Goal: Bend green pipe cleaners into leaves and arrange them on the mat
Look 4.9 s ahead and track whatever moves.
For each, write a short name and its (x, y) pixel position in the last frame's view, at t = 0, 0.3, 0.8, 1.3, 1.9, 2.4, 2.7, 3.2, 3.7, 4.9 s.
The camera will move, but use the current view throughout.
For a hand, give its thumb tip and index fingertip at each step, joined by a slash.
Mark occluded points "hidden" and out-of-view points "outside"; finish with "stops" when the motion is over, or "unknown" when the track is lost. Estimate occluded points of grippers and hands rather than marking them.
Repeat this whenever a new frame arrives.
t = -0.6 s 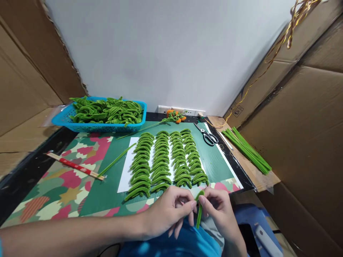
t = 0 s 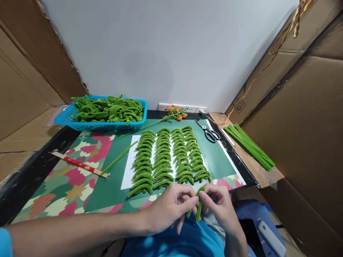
black-handled scissors: (208, 132) (208, 132) (205, 131) (210, 127) (207, 166) (200, 169) (202, 169) (204, 168) (203, 168) (198, 171)
green pipe cleaner: (199, 202) (199, 198) (194, 191) (182, 181) (171, 152) (176, 158) (179, 162) (173, 157) (173, 161) (175, 162)
left hand: (203, 198)/(199, 212) (202, 195)/(200, 204) (195, 188)/(195, 190) (193, 171)/(190, 175) (179, 140)/(174, 153) (184, 149)/(178, 160) (186, 151)/(184, 162) (191, 153)/(188, 154) (194, 158)/(186, 159) (195, 162)/(185, 164)
right hand: (199, 193)/(204, 206) (209, 186)/(208, 199) (210, 135)/(209, 129) (214, 135)/(216, 125) (208, 178)/(215, 160) (204, 180)/(209, 165) (205, 180)/(209, 166) (207, 179)/(212, 164) (204, 178)/(211, 162) (199, 181)/(205, 167)

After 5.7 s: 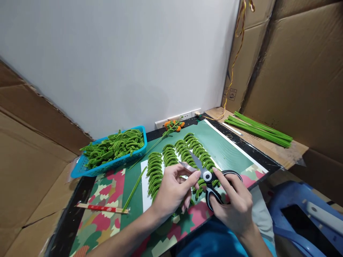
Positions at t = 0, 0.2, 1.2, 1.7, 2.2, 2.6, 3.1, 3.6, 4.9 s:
black-handled scissors: (210, 178) (209, 179) (209, 181) (208, 181) (215, 175) (227, 167) (237, 157) (229, 150) (226, 149)
green pipe cleaner: (183, 178) (182, 179) (184, 179) (184, 177) (182, 174) (180, 169) (180, 164) (135, 169) (118, 179)
left hand: (202, 171)/(197, 178) (201, 171)/(197, 179) (202, 172)/(197, 178) (202, 172)/(197, 178) (201, 167)/(199, 173) (196, 161)/(196, 163) (194, 162)/(194, 159) (139, 166)/(144, 165) (130, 168)/(130, 179)
right hand: (216, 187)/(214, 169) (216, 187)/(214, 170) (218, 188)/(213, 174) (219, 188)/(212, 175) (221, 184)/(218, 165) (233, 175)/(231, 158) (241, 164)/(239, 154) (235, 157)/(233, 146) (231, 156)/(231, 146)

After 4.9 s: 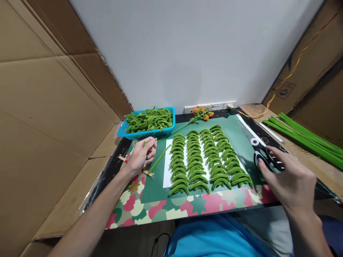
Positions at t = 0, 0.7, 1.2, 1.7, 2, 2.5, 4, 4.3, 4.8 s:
black-handled scissors: (258, 147) (213, 172) (255, 153) stops
green pipe cleaner: (147, 143) (172, 151) (173, 157) (176, 162) (173, 162) (173, 160) (179, 167) (178, 165) (194, 169)
left hand: (158, 137)/(155, 146) (183, 148)/(182, 158) (184, 154)/(185, 158) (187, 159)/(192, 161) (185, 158)/(189, 168) (185, 157)/(189, 165) (187, 168)/(187, 179) (185, 165)/(184, 174) (186, 161)/(178, 169)
right hand: (261, 156)/(265, 146) (223, 186)/(221, 171) (259, 160)/(265, 152) (209, 159)/(210, 152) (195, 152)/(198, 162) (241, 130)/(242, 131) (190, 172)/(185, 181) (186, 167)/(186, 175) (194, 169)/(193, 176)

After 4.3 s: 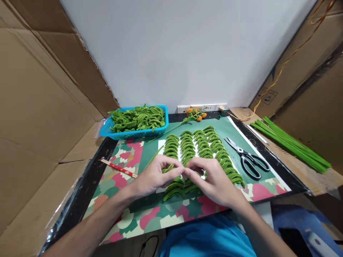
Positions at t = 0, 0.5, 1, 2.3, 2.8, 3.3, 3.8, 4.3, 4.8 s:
green pipe cleaner: (176, 168) (192, 172) (186, 198) (182, 197) (203, 189) (214, 187) (227, 198) (226, 190) (240, 195)
short green pipe cleaner piece: hidden (175, 161) (178, 179) hidden (147, 161) stops
left hand: (184, 168)/(181, 179) (185, 164)/(175, 173) (186, 185)/(176, 192) (154, 148)/(149, 154) (186, 166)/(187, 170) (216, 188)/(218, 193) (224, 199)/(223, 213) (226, 198)/(224, 211) (230, 212)/(226, 199)
right hand: (185, 171)/(185, 179) (193, 173)/(192, 180) (192, 212)/(193, 223) (191, 212)/(195, 226) (214, 206)/(210, 220) (229, 196)/(224, 210) (230, 191)/(229, 202) (227, 193)/(227, 192) (241, 190)/(241, 184)

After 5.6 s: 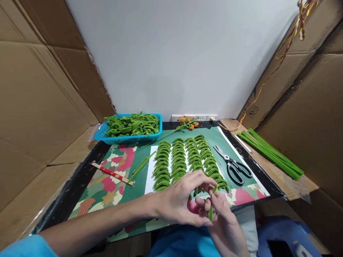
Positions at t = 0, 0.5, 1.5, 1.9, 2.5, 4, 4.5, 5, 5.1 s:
green pipe cleaner: (212, 201) (209, 190) (208, 192) (205, 192) (204, 192) (210, 188) (209, 192) (207, 193) (208, 196)
left hand: (213, 228)/(219, 188) (212, 192)/(209, 185) (211, 186)/(206, 189) (210, 190)/(201, 191) (209, 191)/(201, 191) (211, 189)/(204, 190) (214, 196)/(208, 197) stops
right hand: (213, 195)/(208, 191) (210, 193)/(209, 186) (208, 199)/(208, 204) (209, 198)/(206, 201) (209, 201)/(204, 202) (216, 196)/(213, 189) (219, 201)/(212, 198) (217, 201)/(209, 197) (216, 201)/(210, 198)

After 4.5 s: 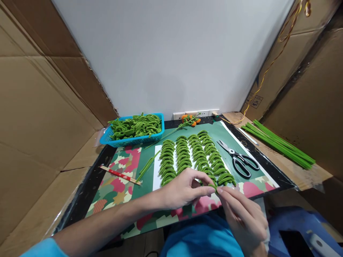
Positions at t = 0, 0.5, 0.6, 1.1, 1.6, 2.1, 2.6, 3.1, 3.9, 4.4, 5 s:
green pipe cleaner: (214, 187) (213, 188) (214, 191) (216, 189) (216, 190) (215, 191) (210, 188) (208, 184) (209, 183) (208, 196) (210, 183)
left hand: (219, 191)/(214, 192) (219, 190)/(211, 190) (219, 190)/(212, 190) (217, 188)/(212, 189) (213, 187)/(213, 189) (213, 191)/(212, 191) (215, 189)/(207, 189) (201, 183)/(208, 187) (210, 185)/(207, 189) (199, 198)/(208, 207) (210, 185)/(208, 189)
right hand: (225, 196)/(218, 193) (223, 195)/(215, 192) (222, 196)/(216, 194) (216, 193)/(215, 196) (214, 194)/(215, 197) (217, 192)/(216, 202) (218, 192)/(214, 189) (208, 180)/(208, 190) (213, 189)/(204, 185) (209, 191)/(213, 207) (215, 188)/(207, 189)

